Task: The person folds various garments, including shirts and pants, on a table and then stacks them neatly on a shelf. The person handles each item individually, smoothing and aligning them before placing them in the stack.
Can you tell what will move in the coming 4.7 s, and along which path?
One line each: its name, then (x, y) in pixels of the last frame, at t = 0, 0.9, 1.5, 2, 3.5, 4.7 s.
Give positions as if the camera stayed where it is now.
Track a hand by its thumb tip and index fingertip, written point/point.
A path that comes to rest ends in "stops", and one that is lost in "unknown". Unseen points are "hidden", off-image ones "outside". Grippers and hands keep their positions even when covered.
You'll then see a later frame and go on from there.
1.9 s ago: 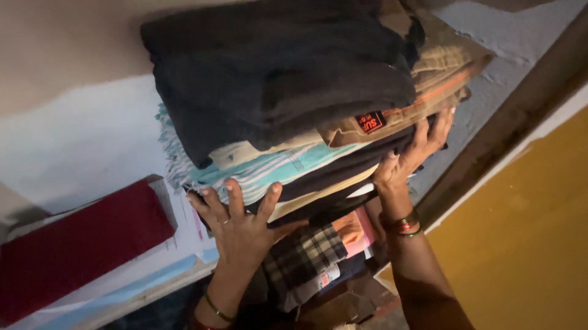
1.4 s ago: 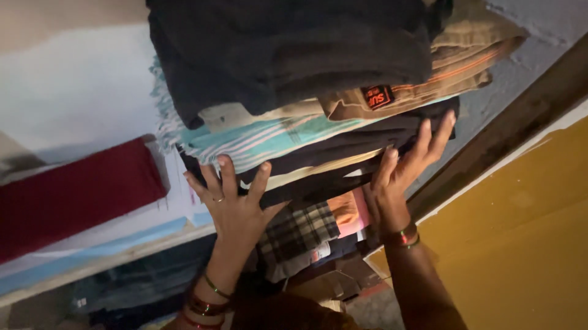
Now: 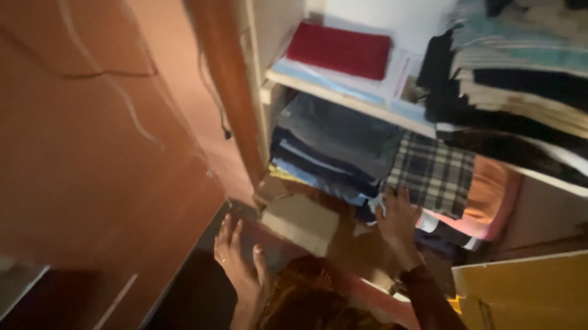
left hand: (257, 243)/(239, 220) outside outside outside outside outside
right hand: (376, 203)/(388, 186) (225, 308)/(220, 302) outside outside outside outside

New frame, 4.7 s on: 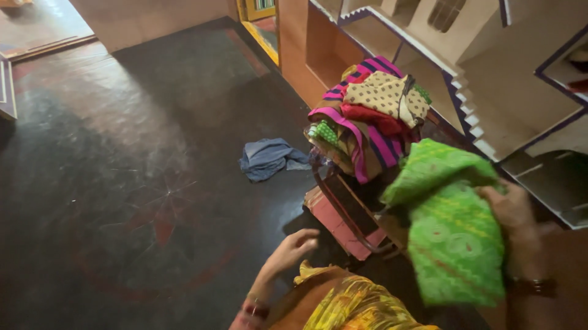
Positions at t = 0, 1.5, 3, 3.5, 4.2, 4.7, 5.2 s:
green patterned folded sari: (450, 225) (379, 229) (412, 259) (419, 263) (395, 260) (391, 259) (388, 264)
left hand: (313, 243)/(316, 234) (375, 204)/(378, 188) (384, 253)/(382, 244) (408, 289)/(401, 280) (370, 239)/(364, 232) (368, 238)/(363, 235) (360, 244)/(350, 242)
right hand: (481, 188)/(481, 185) (407, 261)/(405, 255) (458, 235)/(452, 225) (487, 258)/(478, 251) (431, 239)/(416, 220) (419, 236)/(417, 229) (423, 242)/(421, 226)

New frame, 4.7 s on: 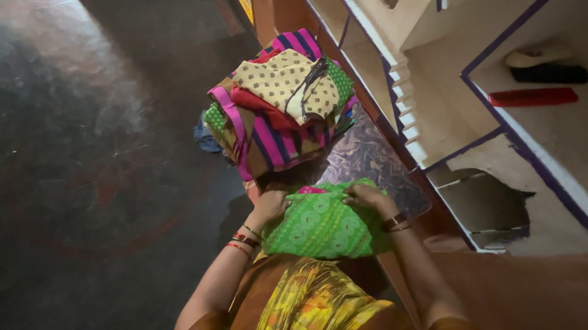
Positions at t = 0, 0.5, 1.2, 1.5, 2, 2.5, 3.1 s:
green patterned folded sari: (322, 223) (318, 227) (326, 246) (335, 222) (337, 217) (339, 173) (334, 183)
left hand: (291, 204)/(287, 200) (283, 210)/(275, 206) (276, 244)/(276, 233) (270, 231)/(276, 216) (280, 199)/(283, 187) (293, 205)/(298, 197) (285, 220)/(289, 212)
right hand: (343, 203)/(343, 195) (343, 210)/(347, 193) (374, 238)/(365, 224) (396, 222)/(393, 207) (408, 193)/(402, 179) (398, 199)/(397, 193) (355, 188)/(361, 172)

